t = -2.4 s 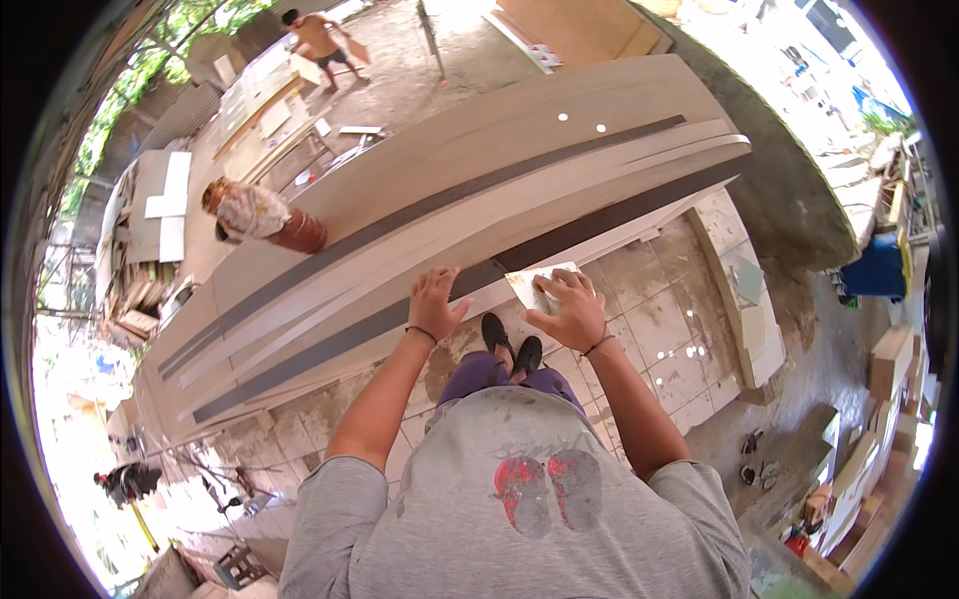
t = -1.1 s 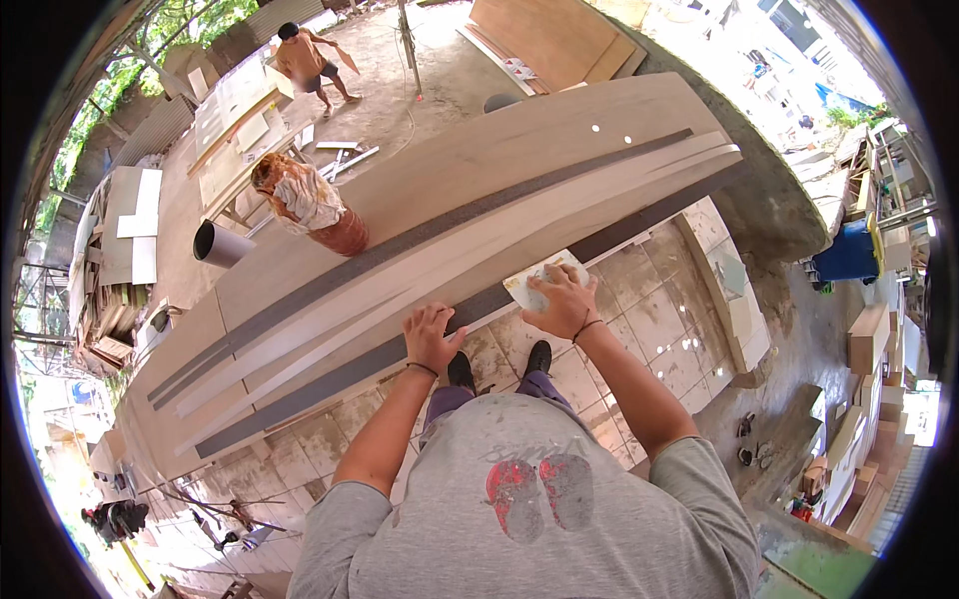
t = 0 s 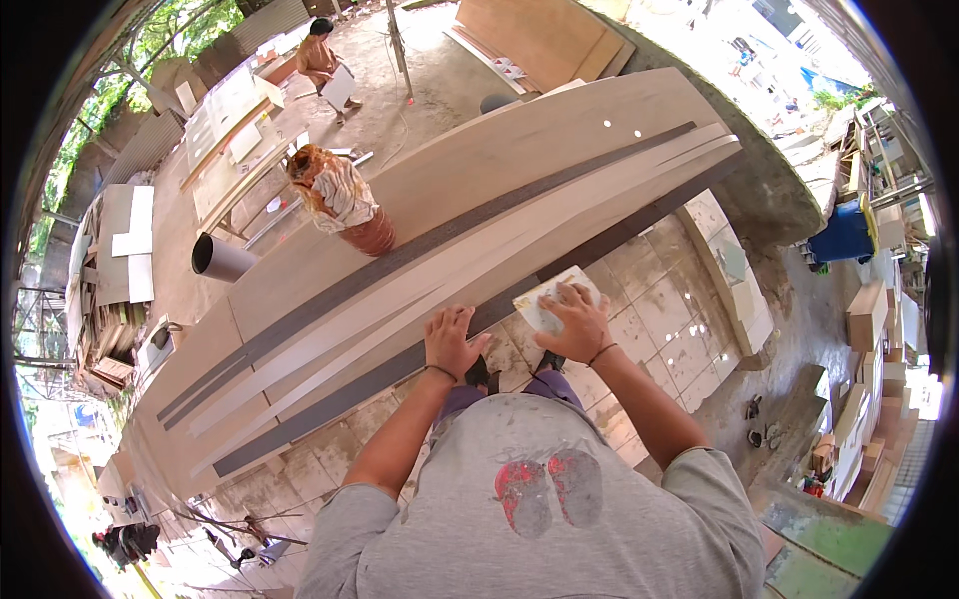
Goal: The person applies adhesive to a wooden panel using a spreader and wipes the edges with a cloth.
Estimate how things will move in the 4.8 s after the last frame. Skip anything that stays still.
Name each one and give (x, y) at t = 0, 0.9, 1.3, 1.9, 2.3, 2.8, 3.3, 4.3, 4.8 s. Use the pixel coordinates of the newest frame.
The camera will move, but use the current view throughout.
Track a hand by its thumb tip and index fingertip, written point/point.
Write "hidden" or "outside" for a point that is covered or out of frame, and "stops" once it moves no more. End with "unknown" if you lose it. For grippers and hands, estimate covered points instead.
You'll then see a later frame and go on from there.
white plastic glue spreader: (554, 297) (531, 294) (536, 294) (527, 334) (480, 322) (483, 318) (504, 323) (522, 365) (577, 366)
wide dark laminate strip: (506, 301) (485, 315) (487, 312) (492, 304) (437, 333) (442, 333) (454, 330) (468, 321) (499, 303)
left hand: (484, 336)/(473, 312) (466, 344)/(457, 321) (466, 343)/(457, 321) (449, 354)/(438, 325) (395, 377)/(384, 358) (401, 374)/(393, 357) (411, 370)/(405, 354) (394, 382)/(388, 365) (456, 342)/(448, 327)
right hand: (539, 340)/(542, 302) (515, 335)/(520, 298) (518, 336)/(524, 300) (506, 372)/(510, 334) (465, 365)/(468, 325) (467, 359)/(470, 320) (486, 361)/(492, 325) (585, 365)/(530, 333) (630, 374)/(578, 335)

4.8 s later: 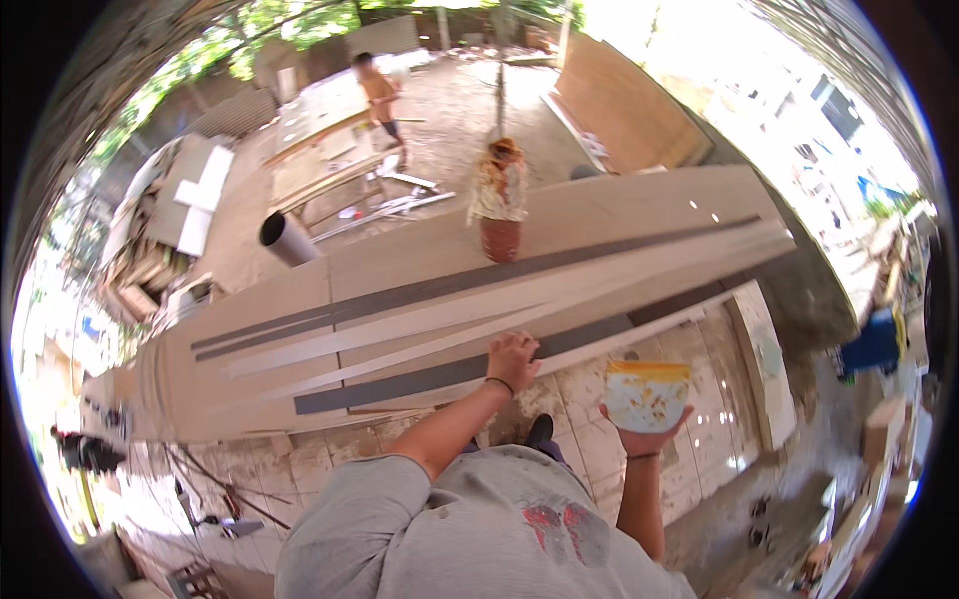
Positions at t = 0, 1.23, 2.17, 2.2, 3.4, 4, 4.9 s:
white plastic glue spreader: (647, 395) (680, 337) (642, 325) (643, 322) (647, 327) (666, 355) (662, 344)
wide dark laminate strip: (584, 334) (611, 314) (598, 331) (598, 329) (581, 335) (601, 323) (584, 333)
left hand: (537, 362)/(534, 347) (530, 361)/(539, 341) (529, 366)/(538, 345) (529, 366)/(538, 345) (538, 365)/(545, 345) (560, 351)/(566, 331) (514, 374)/(508, 351)
right hand: (691, 407)/(653, 368) (712, 337)/(683, 318) (623, 356)/(629, 329) (623, 354)/(630, 327) (630, 354)/(637, 328) (683, 346)/(660, 343) (709, 341)/(664, 317)

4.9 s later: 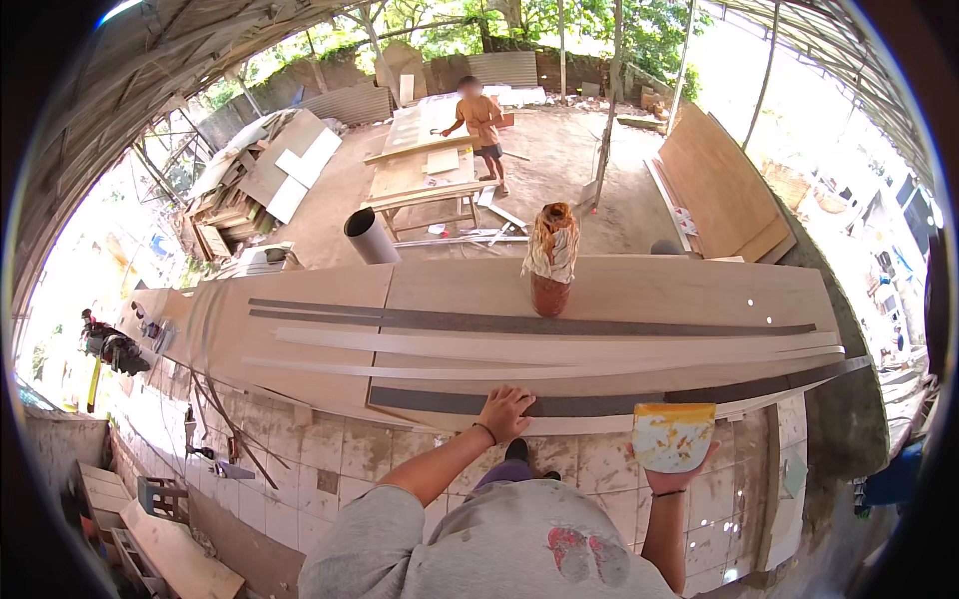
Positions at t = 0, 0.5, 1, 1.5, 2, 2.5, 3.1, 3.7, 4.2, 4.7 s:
white plastic glue spreader: (673, 436) (672, 452) (654, 422) (652, 426) (654, 416) (657, 417) (616, 426) (610, 421) (615, 418) (625, 441)
wide dark laminate strip: (607, 404) (613, 409) (621, 414) (624, 411) (617, 413) (619, 410) (606, 409) (652, 404) (656, 403) (641, 406)
left hand: (529, 421)/(532, 398) (538, 427)/(543, 405) (548, 431)/(550, 402) (554, 429)/(554, 406) (555, 428)/(556, 405) (558, 427)/(559, 404) (548, 428)/(551, 402) stops
right hand: (720, 445)/(684, 410) (714, 467)/(687, 427) (628, 440)/(654, 416) (619, 446)/(642, 424) (623, 436)/(644, 413) (627, 437)/(646, 415) (586, 443)/(614, 419) (577, 439)/(604, 415) (582, 435)/(606, 415) (590, 451)/(613, 431)

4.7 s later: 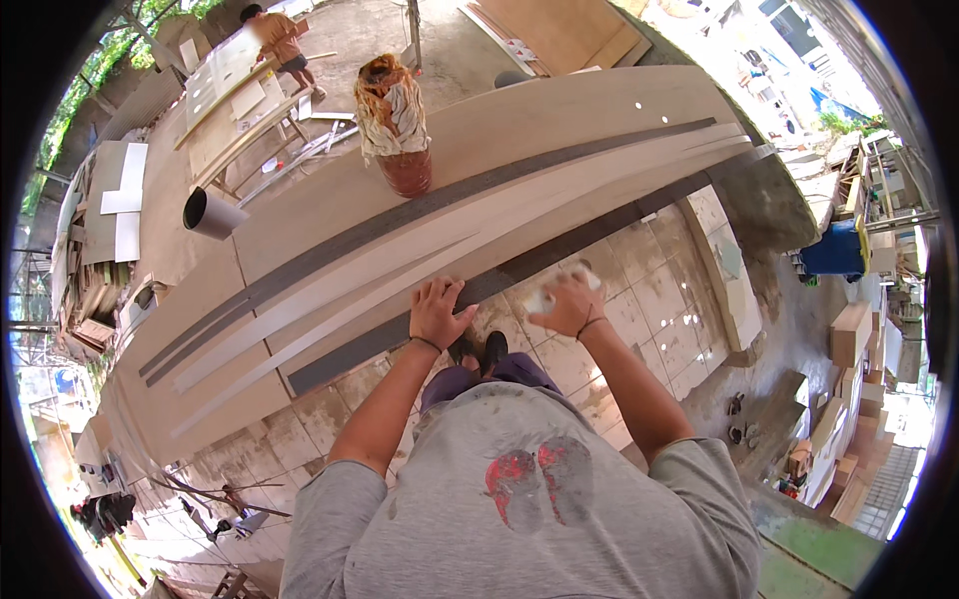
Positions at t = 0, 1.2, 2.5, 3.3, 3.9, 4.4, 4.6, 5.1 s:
white plastic glue spreader: (562, 291) (493, 291) (492, 344) (455, 325) (452, 315) stops
wide dark laminate strip: (562, 247) hidden (488, 284) (506, 280) (504, 278) (501, 280) (498, 280) (511, 275)
right hand: (532, 316)/(544, 284) (467, 325)/(481, 289) (558, 333)/(487, 309) (432, 362)/(450, 316) (427, 357)/(443, 312) stops

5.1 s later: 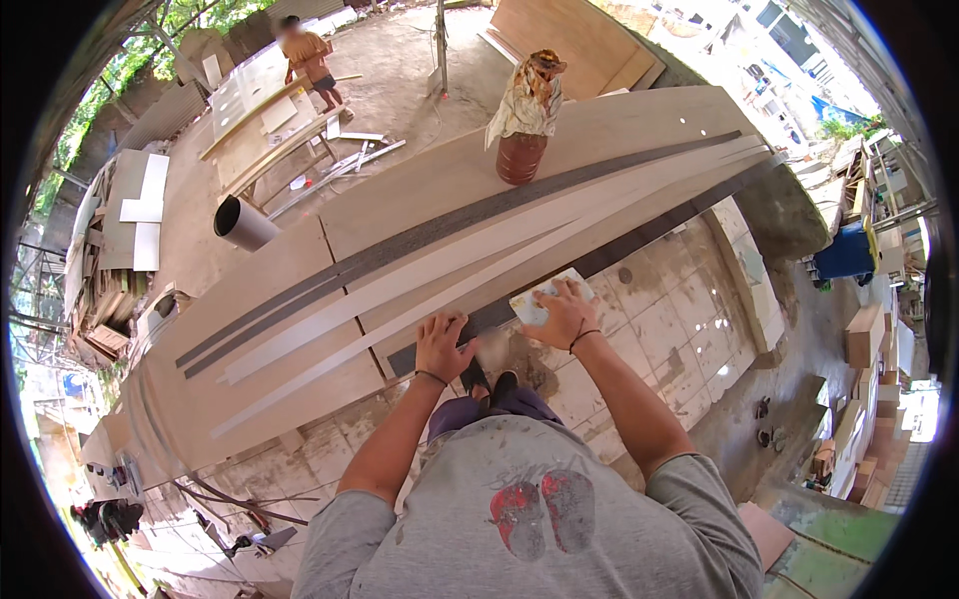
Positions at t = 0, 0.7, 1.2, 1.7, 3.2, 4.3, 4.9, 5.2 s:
white plastic glue spreader: (548, 298) (502, 320) (504, 326) (512, 310) (468, 350) (475, 363) (441, 360) (470, 336)
wide dark laminate strip: (602, 258) (585, 260) (580, 269) (582, 265) (553, 281) (546, 284) stops
left hand: (473, 343)/(466, 319) (430, 357)/(421, 335) (437, 359)/(429, 339) (440, 358)/(431, 338) (414, 374)/(400, 351) (408, 370)/(392, 347) stops
right hand: (527, 334)/(537, 296) (480, 358)/(491, 312) (479, 361)/(493, 317) (490, 347)/(502, 307) (443, 388)/(456, 347) (451, 402)/(463, 365) (419, 395)/(430, 356) (444, 372)/(460, 335)

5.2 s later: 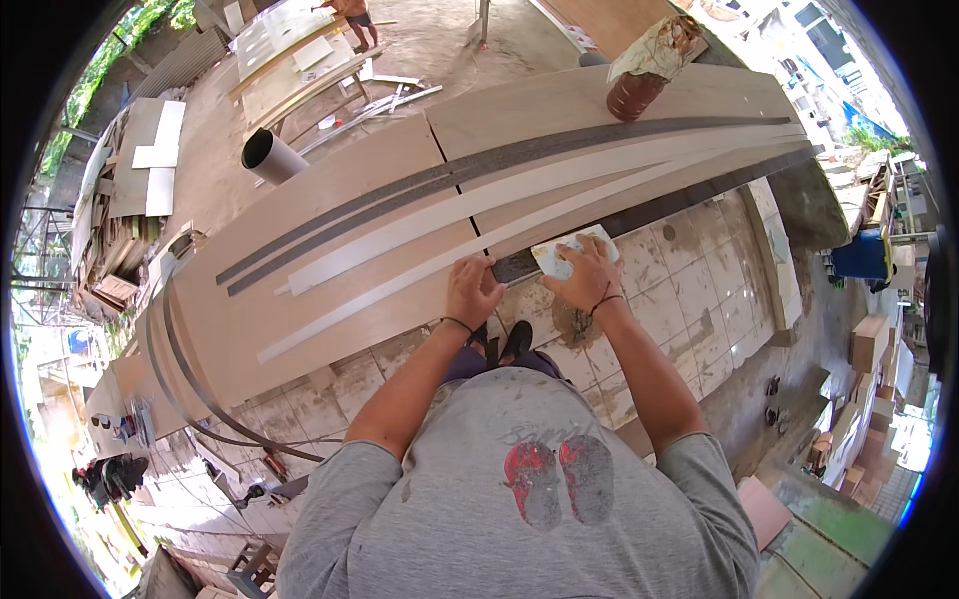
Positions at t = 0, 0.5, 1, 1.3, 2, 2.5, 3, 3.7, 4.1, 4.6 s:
white plastic glue spreader: (574, 252) (541, 265) (536, 266) (539, 273) (544, 269) (563, 267) (544, 281) (551, 257) (596, 246) (597, 268)
right hand: (546, 285)/(561, 250) (516, 300)/(528, 264) (511, 302)/(523, 266) (516, 309)/(525, 275) (517, 313)/(532, 278) (535, 298)/(551, 267) (515, 314)/(532, 285) (523, 297)/(536, 264) (570, 286)/(580, 255) (576, 297)/(582, 268)

